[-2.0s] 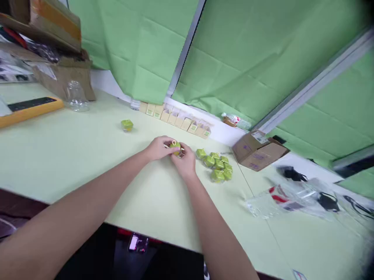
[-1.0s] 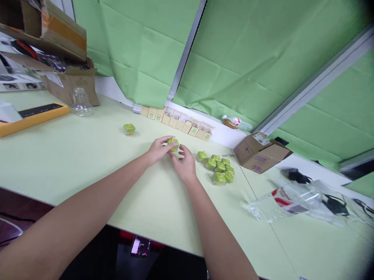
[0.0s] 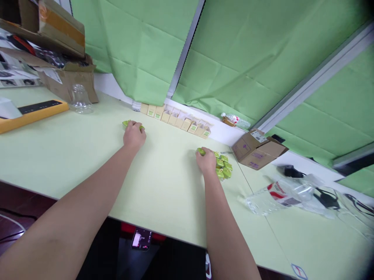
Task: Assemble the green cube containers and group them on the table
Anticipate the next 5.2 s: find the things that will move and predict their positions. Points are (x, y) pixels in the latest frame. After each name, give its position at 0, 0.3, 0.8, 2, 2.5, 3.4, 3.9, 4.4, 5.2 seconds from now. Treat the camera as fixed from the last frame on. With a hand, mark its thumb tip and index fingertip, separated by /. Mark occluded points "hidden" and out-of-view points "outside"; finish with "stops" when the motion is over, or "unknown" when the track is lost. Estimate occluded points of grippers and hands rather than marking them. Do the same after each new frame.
green cube container with clear cup: (141, 128) (138, 126) (131, 127) stops
green cube container lid: (201, 152) (199, 151) (180, 153) (186, 147) (181, 149) (178, 152) (177, 153) (173, 146) (176, 144)
small pinkish-white insert: hidden hidden hidden (182, 151) (178, 154) (179, 158) (180, 160) (183, 151) hidden
left hand: (143, 128)/(144, 126) (139, 128)/(141, 122) (150, 136)/(150, 128) (164, 148)/(167, 136) (174, 154)/(184, 148) (177, 156)/(188, 152) (174, 159)/(185, 154) (173, 149)/(178, 143) (174, 149)/(180, 143)
right hand: (199, 152)/(201, 148) (199, 152)/(198, 149) (183, 151)/(180, 150) (182, 146)/(189, 144) (177, 149)/(177, 150) (177, 154)/(176, 151) (180, 157)/(178, 154) (178, 151)/(179, 153) (175, 151)/(171, 148)

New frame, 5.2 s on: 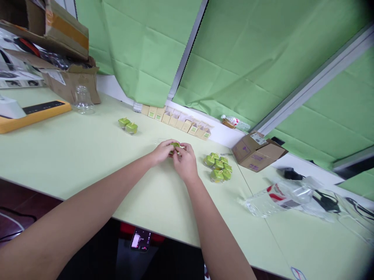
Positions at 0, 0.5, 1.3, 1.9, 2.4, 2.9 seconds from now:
green cube container lid: (176, 145) (176, 148) (173, 146) (170, 144) (168, 143) (172, 153)
left hand: (174, 150)/(180, 145) (179, 143)/(183, 144) (181, 145)/(182, 150) (172, 139)/(175, 142) (179, 146)/(173, 143) (178, 157)/(175, 155)
right hand: (175, 152)/(171, 149) (179, 151)/(173, 151) (178, 151)/(175, 152) (187, 146)/(187, 146) (185, 146)/(184, 145) (183, 150)/(182, 152)

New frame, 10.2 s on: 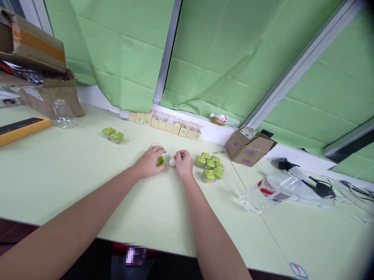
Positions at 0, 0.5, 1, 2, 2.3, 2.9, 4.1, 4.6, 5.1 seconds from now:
green cube container lid: (160, 161) (155, 159) (156, 164) (157, 158) (158, 158) (160, 157) stops
left hand: (164, 164)/(166, 153) (160, 164)/(159, 159) (162, 168)/(163, 163) (161, 162)/(162, 155) (158, 162)/(165, 158) (161, 162)/(169, 152) (160, 150)/(162, 149) stops
right hand: (178, 152)/(176, 154) (174, 151)/(173, 153) (171, 151)/(171, 153) (161, 155)/(160, 154) (161, 160)/(158, 161) (164, 158)/(161, 157) (162, 151)/(165, 152) (161, 153)/(167, 151) (159, 153)/(161, 152)

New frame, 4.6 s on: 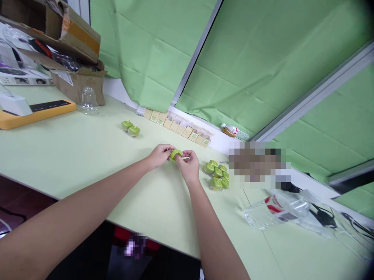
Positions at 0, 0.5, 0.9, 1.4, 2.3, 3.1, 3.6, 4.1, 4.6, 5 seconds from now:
green cube container lid: (176, 155) (176, 156) (179, 153) (179, 153) (172, 148) stops
left hand: (174, 152)/(177, 153) (174, 153)/(175, 152) (179, 151)/(181, 154) (179, 150)/(182, 152) (173, 145)/(173, 147) (174, 149)/(175, 149) (175, 148)/(174, 149) (173, 147)/(174, 148) (174, 145)/(174, 148) (174, 144)/(175, 147)

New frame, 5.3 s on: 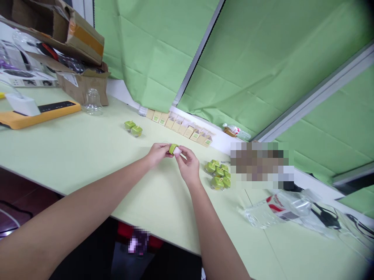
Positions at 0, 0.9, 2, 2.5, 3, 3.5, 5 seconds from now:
green cube container lid: (173, 149) (171, 150) (171, 149) (174, 149) (173, 149) (173, 150) (177, 156)
small pinkish-white insert: (177, 151) (175, 151) (174, 150) (179, 150) (179, 150) (178, 151) (179, 161)
left hand: (176, 144)/(176, 147) (175, 149)/(176, 150) (175, 148)/(176, 149) (177, 149)/(179, 149) (177, 149)/(178, 148) (178, 149)/(179, 150) (180, 153)/(179, 156)
right hand: (177, 154)/(179, 148) (175, 157)/(174, 148) (175, 156)/(175, 145) (175, 153)/(181, 145) (180, 151)/(181, 146) (182, 152)/(181, 149) (186, 149)/(178, 152)

